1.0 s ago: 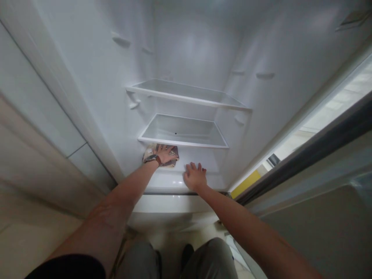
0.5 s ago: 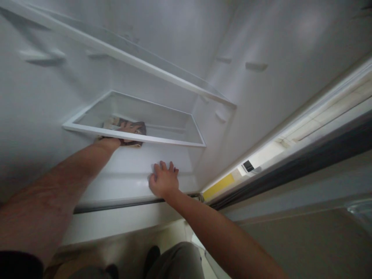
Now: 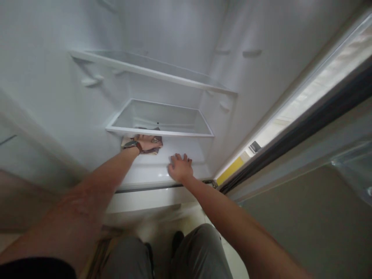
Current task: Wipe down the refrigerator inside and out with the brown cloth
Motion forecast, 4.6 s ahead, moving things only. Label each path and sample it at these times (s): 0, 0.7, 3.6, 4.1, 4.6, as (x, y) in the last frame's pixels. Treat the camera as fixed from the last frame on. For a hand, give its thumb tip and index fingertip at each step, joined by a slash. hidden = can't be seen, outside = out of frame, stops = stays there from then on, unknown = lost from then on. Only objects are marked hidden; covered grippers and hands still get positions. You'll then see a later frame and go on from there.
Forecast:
brown and cream patterned cloth: (142, 143) (139, 160) (151, 158) (152, 157) (153, 153)
left hand: (162, 146)/(155, 137) (162, 164)/(156, 151) (171, 160)/(168, 149) (172, 157)/(167, 148) (155, 185)/(153, 176)
right hand: (170, 165)/(171, 160) (171, 165)/(172, 160) (169, 170)/(171, 173) (152, 206)/(141, 202) unknown

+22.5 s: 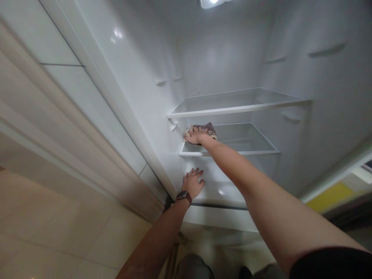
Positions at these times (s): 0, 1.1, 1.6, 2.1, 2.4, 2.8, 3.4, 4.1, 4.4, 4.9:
brown and cream patterned cloth: (201, 133) (253, 138) (212, 140) (200, 142) (237, 138) (255, 138) (252, 136) stops
right hand: (184, 137)/(188, 131) (231, 140)/(237, 134) (193, 145)/(199, 138) (183, 147)/(187, 139) (217, 141)/(222, 134) (231, 137)/(238, 132) (230, 136)/(237, 131) stops

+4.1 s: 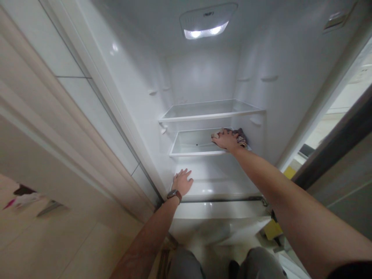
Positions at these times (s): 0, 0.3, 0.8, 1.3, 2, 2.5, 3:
brown and cream patterned cloth: (231, 139) (231, 139) (231, 140) (231, 139) (215, 142) (187, 151) (201, 151)
right hand: (212, 138)/(218, 134) (212, 138)/(218, 134) (212, 138)/(218, 133) (212, 138)/(217, 134) (198, 146)/(203, 141) (173, 162)/(172, 150) (191, 162)/(186, 151)

